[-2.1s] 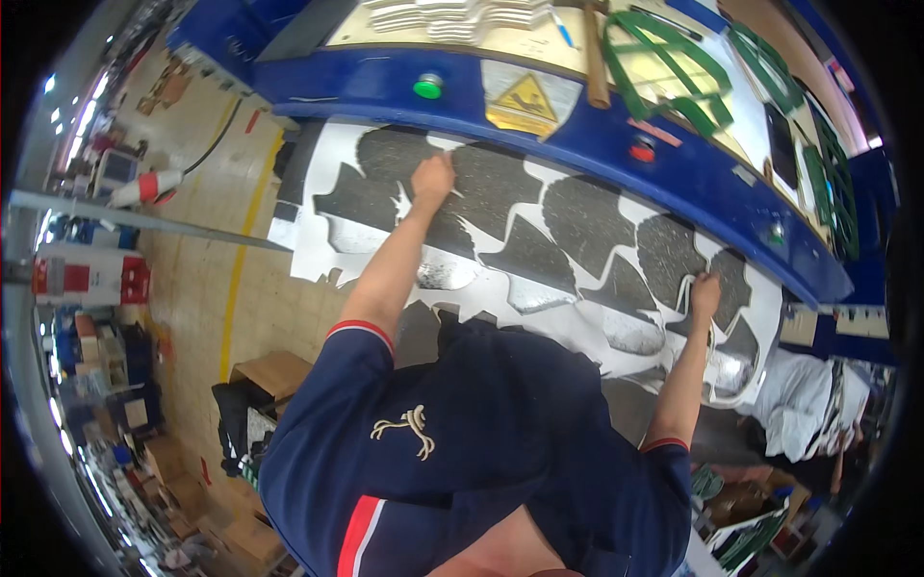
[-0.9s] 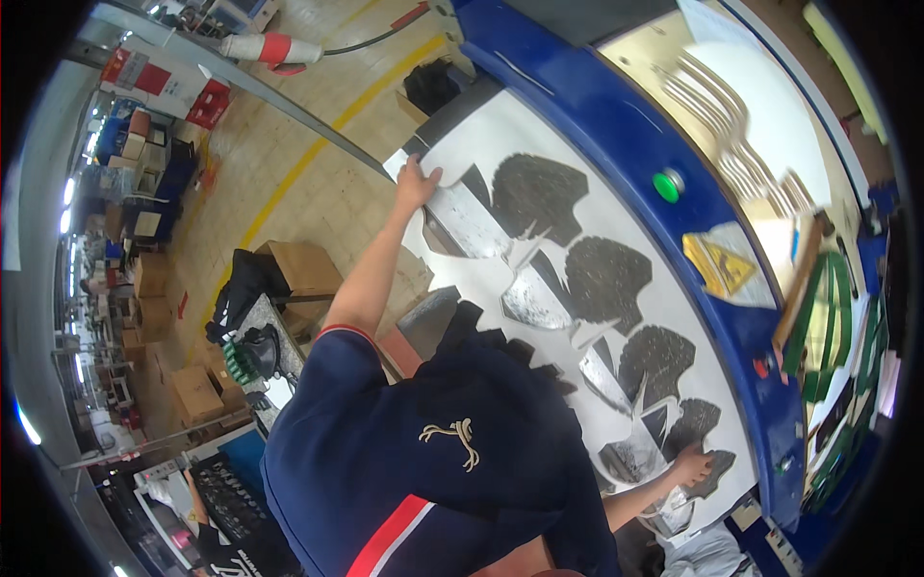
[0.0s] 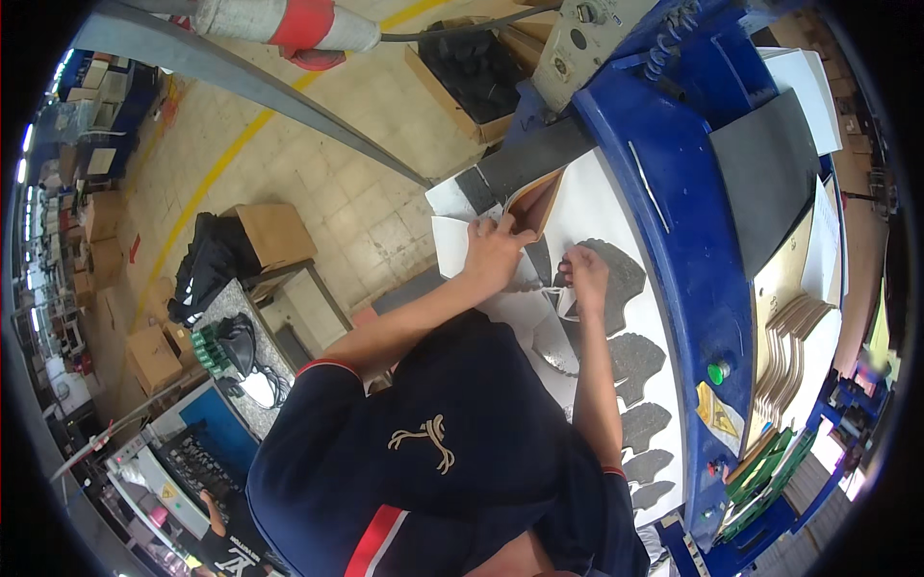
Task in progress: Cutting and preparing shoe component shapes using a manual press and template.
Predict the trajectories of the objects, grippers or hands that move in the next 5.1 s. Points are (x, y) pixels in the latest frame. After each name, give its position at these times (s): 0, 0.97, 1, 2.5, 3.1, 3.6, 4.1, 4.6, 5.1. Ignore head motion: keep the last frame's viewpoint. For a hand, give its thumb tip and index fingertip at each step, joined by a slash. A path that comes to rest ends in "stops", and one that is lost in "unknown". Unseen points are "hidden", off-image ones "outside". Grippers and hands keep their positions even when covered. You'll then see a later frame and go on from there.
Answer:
left hand: (516, 257)/(530, 239) (613, 156)/(620, 143) (614, 159)/(621, 146) (563, 239)/(553, 235) (548, 228)/(551, 204) (530, 209)/(529, 202) (548, 226)/(546, 226) (553, 205)/(546, 196) (553, 200)/(549, 194)
right hand: (572, 248)/(570, 250) (523, 316)/(534, 307) (521, 321)/(532, 311) (562, 195)/(574, 207) (562, 191)/(573, 214) (565, 202)/(572, 214) (574, 220)/(576, 209) (573, 219)/(577, 210) (582, 220)/(583, 222)

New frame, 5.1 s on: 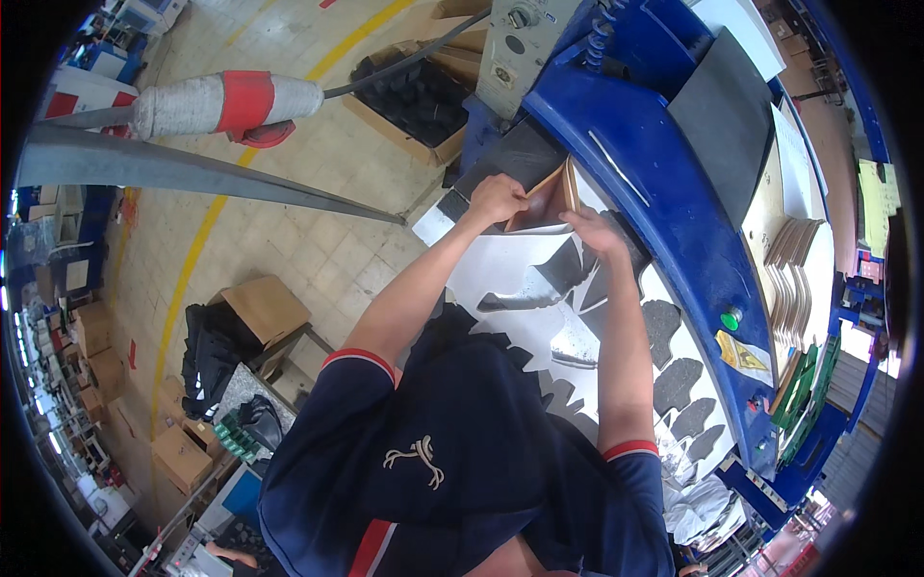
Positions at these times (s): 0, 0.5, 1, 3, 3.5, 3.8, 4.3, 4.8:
white material sheet with cut-out holes: (585, 329) (588, 324) (575, 325) (597, 335) (582, 328) (617, 315) (584, 317) (584, 308)
small green cutting die: hidden hidden hidden (770, 454) (555, 212) (536, 207) (535, 209) (560, 186)
left hand: (527, 204)/(522, 198) (526, 199)/(518, 194) (514, 191)/(517, 186) (514, 198)/(494, 191) (504, 230)/(501, 199) (484, 234)/(475, 206) (487, 250)/(495, 214) (493, 223)/(503, 208)
right hand: (561, 215)/(562, 215) (558, 193)/(552, 209) (545, 226)/(534, 207) (772, 464)/(783, 449) (557, 212)/(554, 217) (527, 215)/(530, 207) (560, 191)/(563, 192) (595, 171)/(599, 163)

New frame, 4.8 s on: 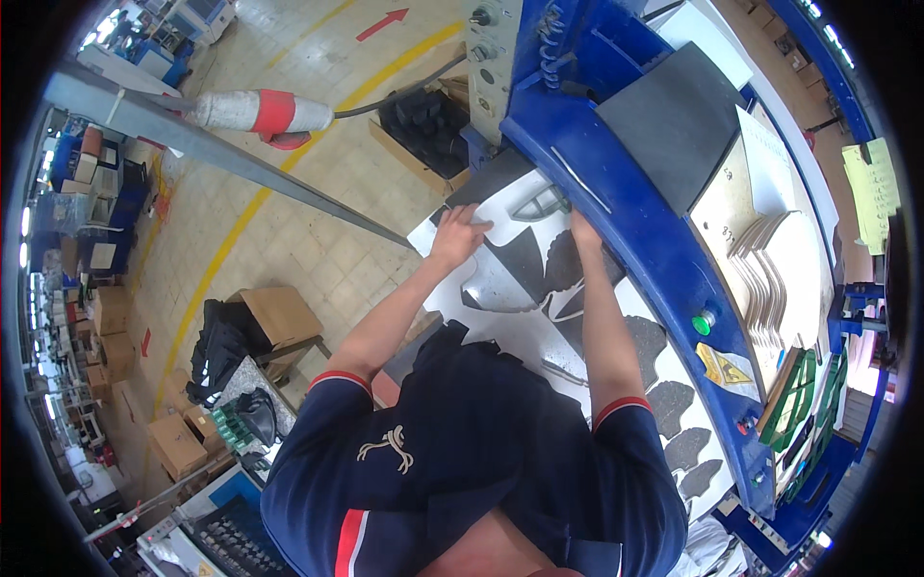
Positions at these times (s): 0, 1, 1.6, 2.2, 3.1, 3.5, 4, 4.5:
white material sheet with cut-out holes: (575, 332) (578, 338) (578, 338) (578, 338) (578, 338) (578, 338) (588, 330) (603, 317)
small green cutting die: (540, 205) (515, 211) (516, 215) (519, 216) (556, 196) stops
left hand: (480, 238)/(490, 225) (488, 243)/(484, 226) (486, 241)/(481, 229) (487, 238)/(482, 230) (481, 171)/(471, 145) (476, 21)/(460, 23) (538, 295)/(525, 282) (557, 276)/(550, 269)
right hand: (577, 193)/(582, 186) (551, 212)/(556, 212) (549, 215)/(554, 213) (548, 217)/(557, 214) (666, 320)/(659, 314) (686, 323)/(672, 319) (691, 321)/(683, 328) (696, 321)/(688, 334)

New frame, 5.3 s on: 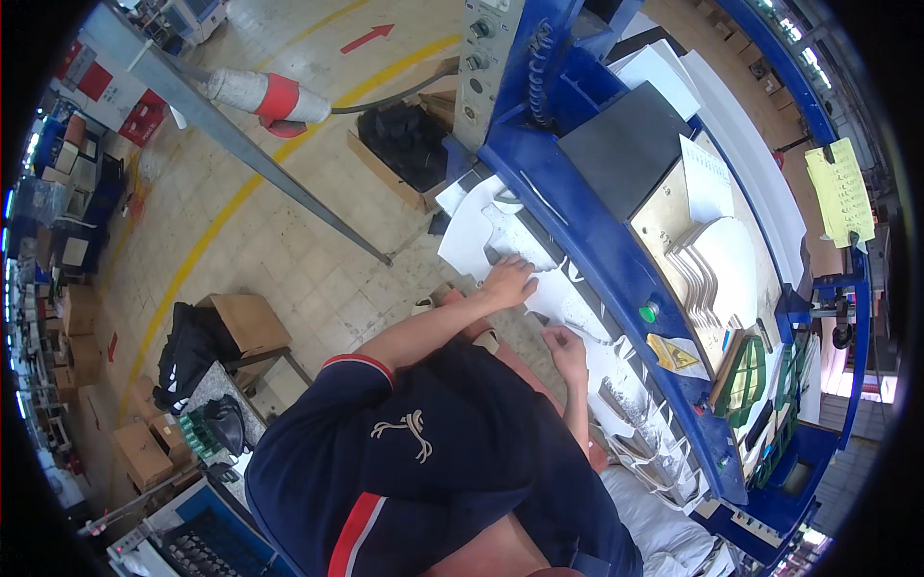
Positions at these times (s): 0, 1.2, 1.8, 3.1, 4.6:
white material sheet with cut-out holes: (580, 317) (541, 341) (545, 349) (548, 340) (540, 345)
left hand: (535, 281)/(530, 272) (423, 240)/(411, 240) (423, 248)/(413, 247) (446, 242)/(438, 244) (433, 244)/(421, 250)
right hand: (545, 333)/(544, 332) (509, 266)/(502, 267) (482, 260)/(480, 276) (519, 246)/(522, 253) (623, 320)/(601, 323)

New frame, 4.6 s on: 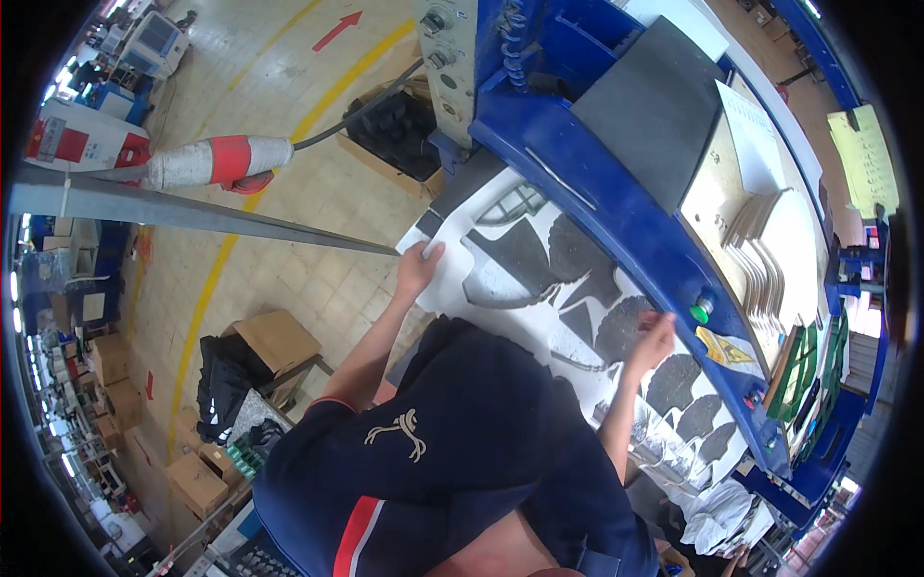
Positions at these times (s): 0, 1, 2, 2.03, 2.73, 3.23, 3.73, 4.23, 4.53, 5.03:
white material sheet with cut-out holes: (577, 329) (606, 303) (605, 320) (602, 319) (573, 333) (566, 344) stops
small green cutting die: (510, 206) (510, 206) (510, 206) (510, 206) (469, 228) (488, 243) (509, 260) (497, 265) (514, 270) (562, 277)
left hand: (444, 246)/(432, 252) (485, 199)/(471, 205) (474, 211)/(461, 204) (471, 214)/(458, 207) (448, 236)/(438, 245) (443, 266)/(435, 275) (486, 239)/(486, 235) (485, 239)/(476, 231) (475, 251)/(476, 238) (459, 242)/(471, 236)
right hand: (668, 312)/(643, 315) (658, 322)/(655, 327) (544, 344)/(578, 320) (541, 346)/(575, 323) (476, 257)/(496, 264) (473, 258)/(501, 248) (517, 272)/(516, 259) (497, 275)/(487, 266) (517, 281)/(506, 272) (501, 293)/(522, 263)

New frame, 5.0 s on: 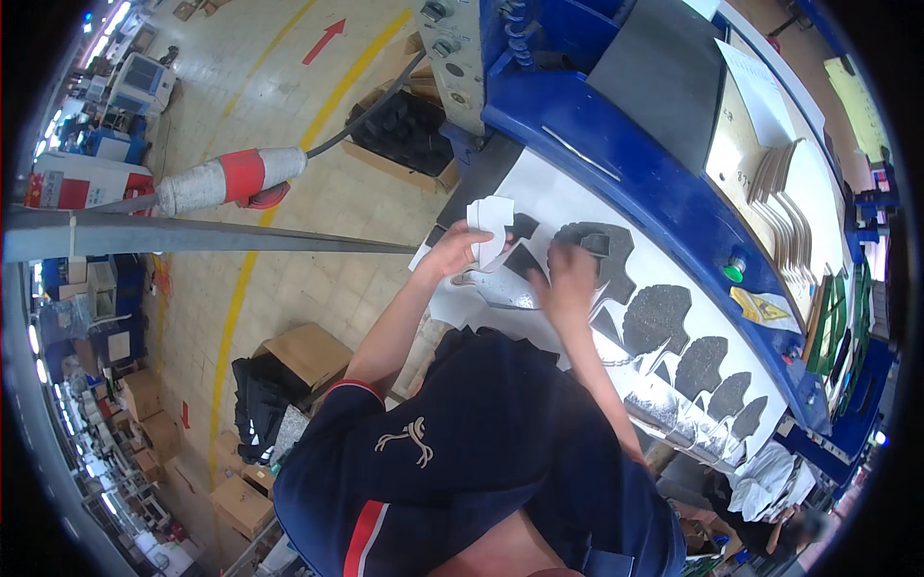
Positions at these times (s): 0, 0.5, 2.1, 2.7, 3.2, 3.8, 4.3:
white material sheet with cut-out holes: (609, 320) (605, 315) (611, 311) (626, 341) stops
small stack of white cut pieces: (491, 228) (418, 176) (396, 233) (522, 322) (620, 343) (836, 387) (838, 377)
left hand: (483, 230)/(494, 223) (445, 199)/(452, 190) (417, 257)/(428, 252) (544, 316)/(553, 275) (607, 359)/(621, 328) (665, 376)/(674, 359) (601, 347)/(605, 334)
right hand: (533, 276)/(550, 243) (507, 260)/(507, 248) (475, 213)/(471, 189) (526, 289)/(519, 257) (637, 355)/(641, 334) (826, 404)/(830, 398) (837, 395)/(836, 400)

